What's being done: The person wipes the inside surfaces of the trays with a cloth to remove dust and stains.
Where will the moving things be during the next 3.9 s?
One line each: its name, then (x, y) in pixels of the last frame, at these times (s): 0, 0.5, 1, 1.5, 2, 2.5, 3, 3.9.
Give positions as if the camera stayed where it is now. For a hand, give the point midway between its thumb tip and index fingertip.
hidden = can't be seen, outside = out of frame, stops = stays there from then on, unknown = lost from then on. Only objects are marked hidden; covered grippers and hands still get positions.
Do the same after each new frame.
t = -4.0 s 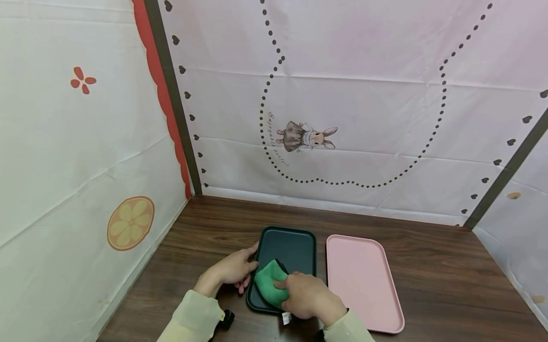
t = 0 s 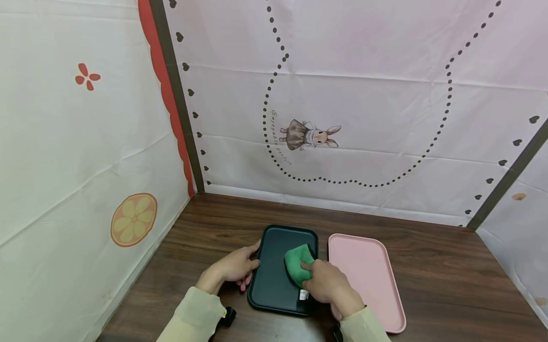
green cleaning cloth: (299, 265) (299, 259) (300, 255) (300, 251) (301, 246) (302, 242) (301, 241) (297, 240)
right hand: (290, 272) (291, 266) (291, 261) (291, 257) (290, 252) (288, 249) (287, 247) (283, 247)

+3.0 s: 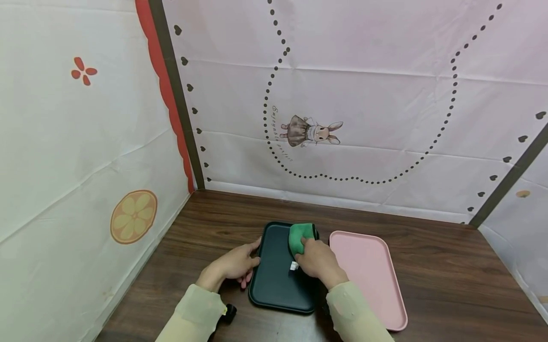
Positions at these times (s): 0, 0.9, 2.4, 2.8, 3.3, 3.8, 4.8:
green cleaning cloth: (301, 238) (298, 237) (288, 235) (284, 234) (281, 234) (277, 235) (276, 240)
right hand: (288, 245) (284, 244) (272, 243) (269, 242) (266, 241) (263, 244) (263, 249)

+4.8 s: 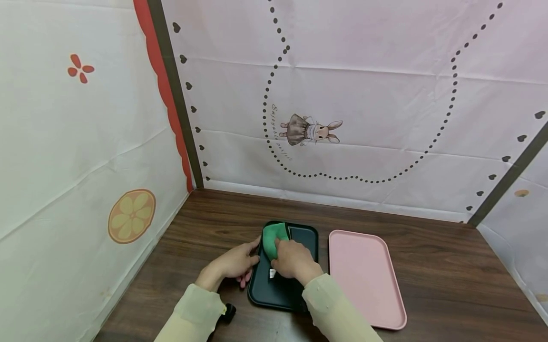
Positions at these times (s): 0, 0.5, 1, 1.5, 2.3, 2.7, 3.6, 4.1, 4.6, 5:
green cleaning cloth: (275, 239) (275, 242) (274, 246) (274, 250) (273, 259) (272, 262) (271, 271) (270, 274) (267, 276) (267, 278)
right hand: (262, 249) (262, 252) (261, 255) (261, 260) (261, 272) (261, 276) (260, 283) (258, 288) (257, 291) (257, 293)

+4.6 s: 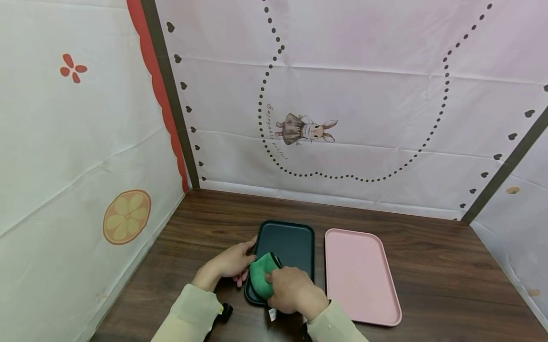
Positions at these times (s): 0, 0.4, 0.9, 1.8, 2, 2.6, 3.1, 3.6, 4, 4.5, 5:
green cleaning cloth: (264, 276) (263, 277) (263, 277) (270, 278) (272, 279) (279, 279) (286, 280) (292, 280) (293, 280) (294, 278) (295, 272)
right hand: (254, 291) (253, 292) (253, 292) (261, 289) (264, 289) (272, 289) (280, 289) (285, 289) (286, 289) (287, 286) (287, 281)

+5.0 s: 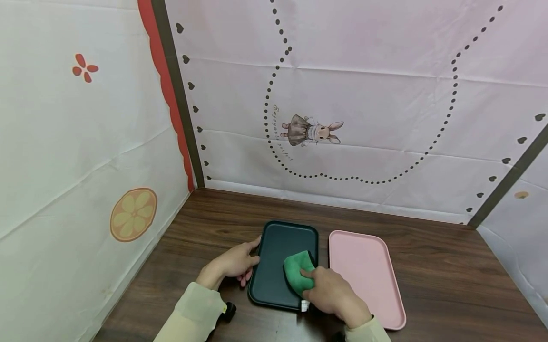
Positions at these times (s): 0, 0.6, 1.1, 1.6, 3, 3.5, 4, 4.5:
green cleaning cloth: (299, 273) (299, 266) (300, 260) (300, 255) (302, 240) (302, 236) stops
right hand: (290, 281) (291, 274) (291, 267) (291, 261) (291, 245) (291, 241) stops

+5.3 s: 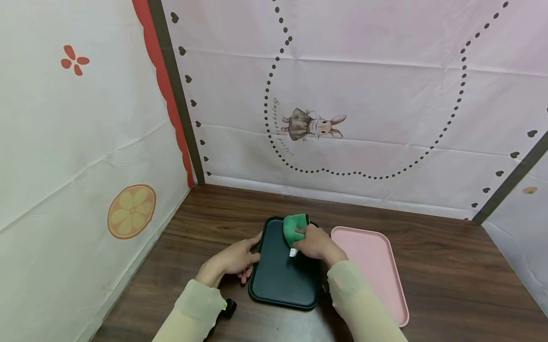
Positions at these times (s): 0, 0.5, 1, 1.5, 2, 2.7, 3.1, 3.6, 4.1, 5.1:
green cleaning cloth: (295, 230) (290, 229) (286, 229) (281, 228) (277, 227) (277, 227) (277, 227) (277, 228) (277, 229) (285, 228)
right hand: (283, 236) (277, 236) (272, 234) (268, 234) (265, 233) (264, 233) (264, 233) (264, 234) (265, 233) (273, 231)

